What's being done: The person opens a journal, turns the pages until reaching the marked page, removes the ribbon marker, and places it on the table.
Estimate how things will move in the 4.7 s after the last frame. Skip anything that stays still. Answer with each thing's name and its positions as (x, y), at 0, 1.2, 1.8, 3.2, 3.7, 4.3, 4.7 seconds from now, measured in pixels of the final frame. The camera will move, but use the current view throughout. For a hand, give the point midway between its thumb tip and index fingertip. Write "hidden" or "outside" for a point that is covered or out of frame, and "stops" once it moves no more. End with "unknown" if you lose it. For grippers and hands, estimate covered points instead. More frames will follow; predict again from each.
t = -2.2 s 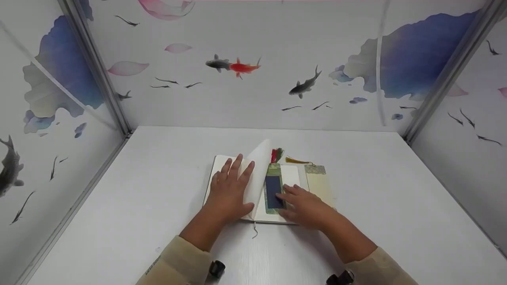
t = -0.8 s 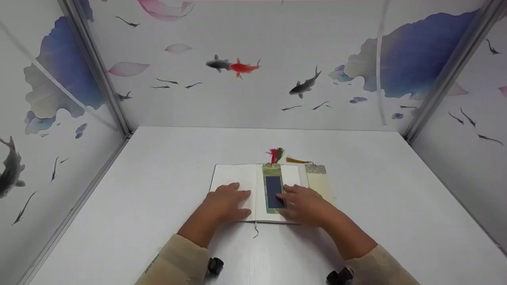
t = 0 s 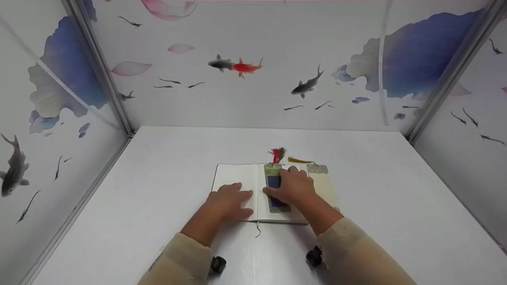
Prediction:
green bookmark with dark blue panel: (276, 189) (293, 182) (311, 173) (344, 186) stops
right hand: (276, 182) (301, 176) (322, 165) (356, 180) (342, 174) (317, 173) (297, 184)

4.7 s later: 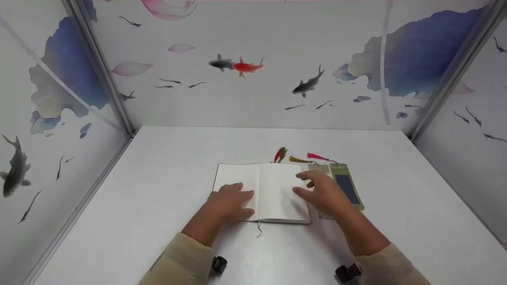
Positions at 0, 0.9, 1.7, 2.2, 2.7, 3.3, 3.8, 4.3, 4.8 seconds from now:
left hand: (256, 201) (256, 201) (256, 200) (261, 201) (264, 205) (263, 203) (262, 200) (262, 186) (262, 181)
right hand: (298, 184) (291, 210) (295, 215) (294, 204) (290, 189) (292, 183) (294, 184) (295, 194) (293, 198)

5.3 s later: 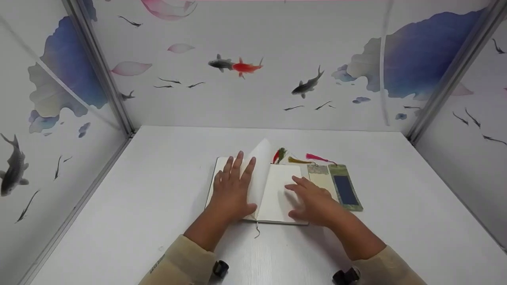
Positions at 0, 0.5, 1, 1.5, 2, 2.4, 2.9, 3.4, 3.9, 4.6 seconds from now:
left hand: (259, 182) (259, 192) (257, 198) (256, 200) (256, 200) (259, 200) stops
right hand: (290, 201) (289, 206) (291, 210) (292, 217) (294, 213) (295, 203) (293, 198) (290, 190) (291, 184) (293, 189)

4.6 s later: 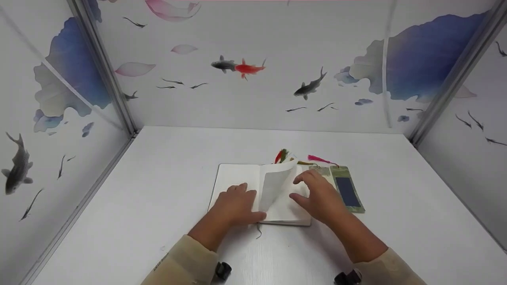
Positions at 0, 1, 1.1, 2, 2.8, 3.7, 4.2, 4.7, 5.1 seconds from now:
left hand: (263, 203) (256, 177) (256, 177) (264, 191) (262, 193) unknown
right hand: (295, 190) (293, 202) (292, 202) (291, 209) (291, 211) (295, 219) (298, 209) (293, 200) (289, 194)

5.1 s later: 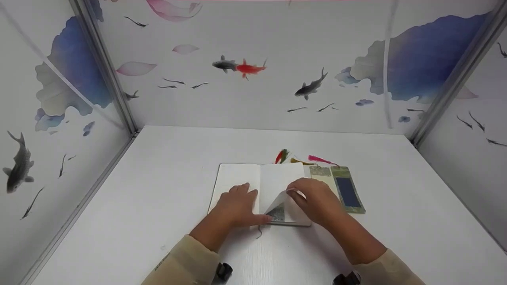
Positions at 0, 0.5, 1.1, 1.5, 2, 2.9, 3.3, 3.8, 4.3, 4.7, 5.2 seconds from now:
pale green bookmark with patterned ends: (277, 212) (277, 212) (277, 212) (277, 212) (277, 212) (277, 212) (270, 193) (276, 193) (281, 194) (292, 194) (297, 194)
left hand: (266, 204) (266, 201) (265, 190) (262, 180) (253, 171) (259, 191) (259, 199) stops
right hand: (290, 194) (291, 186) (292, 182) (292, 183) (290, 189) (276, 182) (267, 184) unknown

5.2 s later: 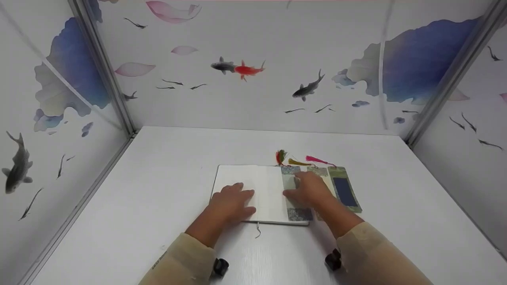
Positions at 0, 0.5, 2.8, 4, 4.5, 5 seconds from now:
pale green bookmark with patterned ends: (295, 193) (296, 191) (367, 194) stops
right hand: (293, 184) (303, 180) (380, 180) (320, 179) (295, 196) (290, 213)

